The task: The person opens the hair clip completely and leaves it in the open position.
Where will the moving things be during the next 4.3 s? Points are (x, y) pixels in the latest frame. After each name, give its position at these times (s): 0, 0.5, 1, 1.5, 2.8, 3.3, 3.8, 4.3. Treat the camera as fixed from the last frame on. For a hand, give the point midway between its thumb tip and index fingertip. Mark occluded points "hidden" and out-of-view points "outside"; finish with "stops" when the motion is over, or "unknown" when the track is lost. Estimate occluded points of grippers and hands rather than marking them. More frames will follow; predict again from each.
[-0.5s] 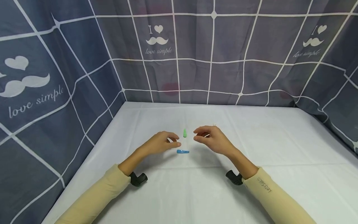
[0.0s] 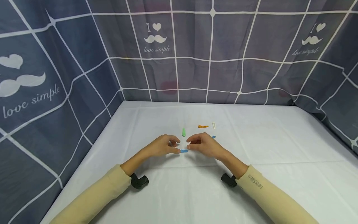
blue hair clip: (183, 151) (183, 151) (182, 151) (182, 151) (183, 142) (186, 143) (189, 147) (189, 148)
left hand: (178, 149) (179, 151) (177, 153) (177, 155) (179, 144) (182, 146) (185, 150) (185, 151)

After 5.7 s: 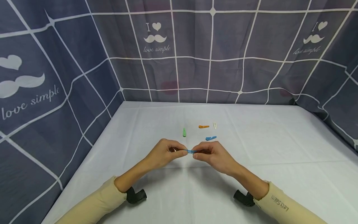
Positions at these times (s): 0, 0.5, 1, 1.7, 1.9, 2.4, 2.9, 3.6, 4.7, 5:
blue hair clip: (190, 152) (190, 151) (190, 151) (187, 149) (183, 145) (177, 144) stops
left hand: (186, 155) (187, 153) (185, 154) (182, 151) (178, 148) (171, 146) stops
right hand: (191, 157) (191, 155) (191, 154) (188, 152) (184, 148) (178, 148) stops

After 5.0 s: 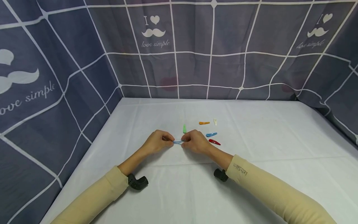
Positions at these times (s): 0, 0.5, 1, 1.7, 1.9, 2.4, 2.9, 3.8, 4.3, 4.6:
left hand: (172, 144) (173, 141) (176, 134) (181, 130) stops
right hand: (180, 144) (179, 144) (182, 135) (184, 126) (183, 127) (184, 127) (186, 129) (189, 132) stops

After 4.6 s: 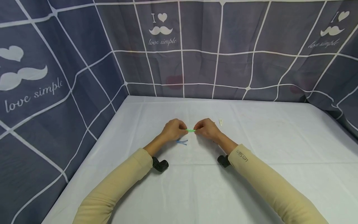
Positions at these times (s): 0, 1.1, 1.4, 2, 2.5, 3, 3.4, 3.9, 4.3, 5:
green hair clip: (191, 131) (191, 131) (190, 130) (186, 136) (194, 144) (197, 149) (196, 150) stops
left hand: (186, 132) (186, 132) (185, 132) (182, 138) (190, 149) (193, 152) stops
right hand: (194, 132) (193, 133) (193, 133) (189, 139) (196, 148) (199, 153) (198, 155) stops

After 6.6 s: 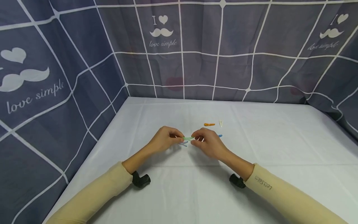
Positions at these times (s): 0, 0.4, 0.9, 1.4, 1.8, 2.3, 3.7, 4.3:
green hair clip: (189, 139) (184, 132) (183, 135) stops
left hand: (183, 141) (178, 135) (177, 135) (177, 137) (178, 138) (177, 138) (178, 138) (178, 134)
right hand: (190, 142) (187, 134) (185, 138) (186, 139) (185, 139) (186, 139) (187, 137) (189, 135)

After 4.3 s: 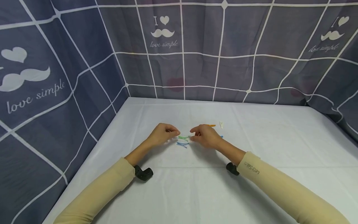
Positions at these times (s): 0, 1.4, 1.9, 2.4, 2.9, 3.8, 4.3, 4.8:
left hand: (179, 134) (215, 143) (217, 145) (217, 148) (217, 150) (218, 152) (219, 150) (218, 145)
right hand: (190, 136) (224, 144) (223, 147) (223, 150) (224, 151) (225, 153) (226, 151) (221, 145)

